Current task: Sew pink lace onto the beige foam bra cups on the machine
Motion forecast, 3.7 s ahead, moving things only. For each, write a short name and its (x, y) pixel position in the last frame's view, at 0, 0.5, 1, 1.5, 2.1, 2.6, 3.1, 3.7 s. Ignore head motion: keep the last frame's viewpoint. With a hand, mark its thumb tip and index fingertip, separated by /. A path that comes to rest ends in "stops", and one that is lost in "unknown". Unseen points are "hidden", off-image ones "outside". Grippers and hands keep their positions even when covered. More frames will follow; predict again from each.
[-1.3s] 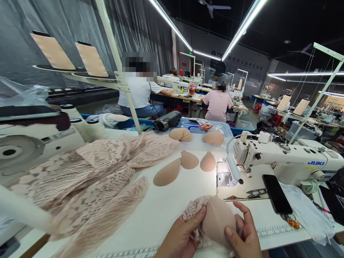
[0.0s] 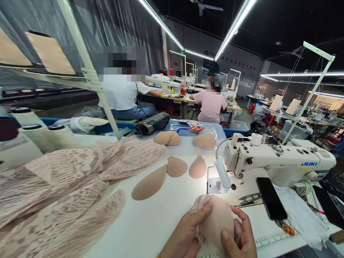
beige foam bra cup with pink lace: (215, 221) (225, 218) (223, 212) (222, 207) (220, 204) (218, 199) (219, 194) (218, 189)
right hand: (226, 232)/(229, 209) (225, 207)/(223, 215) (233, 197)/(226, 201) unknown

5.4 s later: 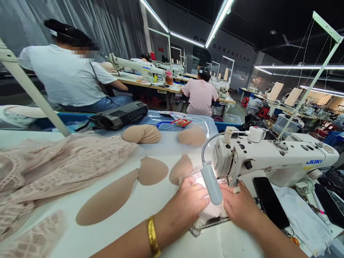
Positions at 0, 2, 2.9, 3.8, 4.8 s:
beige foam bra cup with pink lace: (207, 195) (202, 191) (204, 169) stops
sheer pink lace piece: (37, 237) (37, 237) outside outside (164, 220)
beige foam bra cup: (181, 171) (181, 171) (181, 171) (181, 171) (171, 221)
left hand: (206, 201)/(207, 207) (206, 197)/(211, 206) outside (129, 249)/outside (149, 182)/(149, 188)
right hand: (227, 199)/(218, 198) (227, 202)/(222, 208) (225, 202)/(221, 205) outside (192, 212)/(195, 220)

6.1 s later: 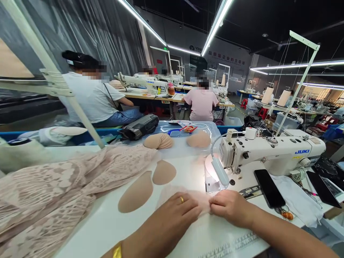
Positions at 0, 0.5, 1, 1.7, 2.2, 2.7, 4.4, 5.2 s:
sheer pink lace piece: (188, 201) (196, 203) (197, 200) (195, 196) (194, 196) (196, 193) (206, 183) (197, 217)
beige foam bra cup: (191, 204) (198, 204) (199, 203) (200, 199) (199, 197) (201, 195) (208, 184) (196, 220)
left hand: (190, 217)/(200, 219) (189, 184)/(181, 195) (187, 188)/(194, 187) (206, 203)/(207, 213) (211, 201)/(212, 210) (214, 199)/(215, 205) unknown
right hand: (212, 206)/(210, 214) (222, 198)/(216, 209) (218, 202)/(212, 211) (225, 199)/(217, 201) (227, 198)/(222, 203) (228, 197)/(224, 203) (230, 193)/(226, 196) (206, 238)/(206, 226)

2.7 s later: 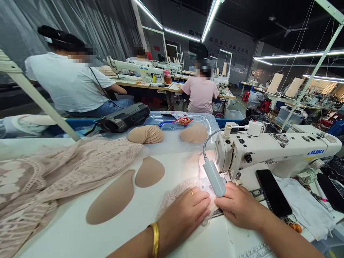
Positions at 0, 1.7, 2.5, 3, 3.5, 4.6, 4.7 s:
sheer pink lace piece: (187, 199) (200, 185) (185, 233) (189, 246) outside (196, 242) (198, 239)
beige foam bra cup: (192, 203) (202, 186) (186, 236) (191, 251) outside (198, 242) (201, 240)
right hand: (225, 203)/(220, 210) (228, 197)/(224, 200) outside/(196, 244) unknown

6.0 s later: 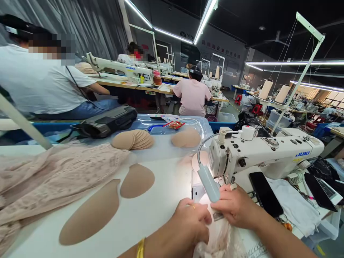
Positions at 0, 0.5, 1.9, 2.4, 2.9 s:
sheer pink lace piece: (221, 237) (227, 230) (218, 222) (215, 211) (213, 206)
beige foam bra cup: (214, 226) (215, 219) (209, 208) (208, 200) (207, 198)
left hand: (197, 240)/(202, 256) (203, 234)/(216, 241) unknown
right hand: (223, 203)/(214, 212) (224, 197)/(217, 204) (228, 202)/(223, 211) (230, 191)/(221, 195) (231, 191)/(222, 191)

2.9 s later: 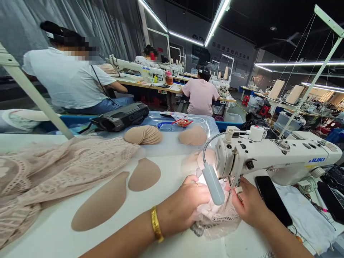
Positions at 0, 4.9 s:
sheer pink lace piece: (216, 208) (212, 198)

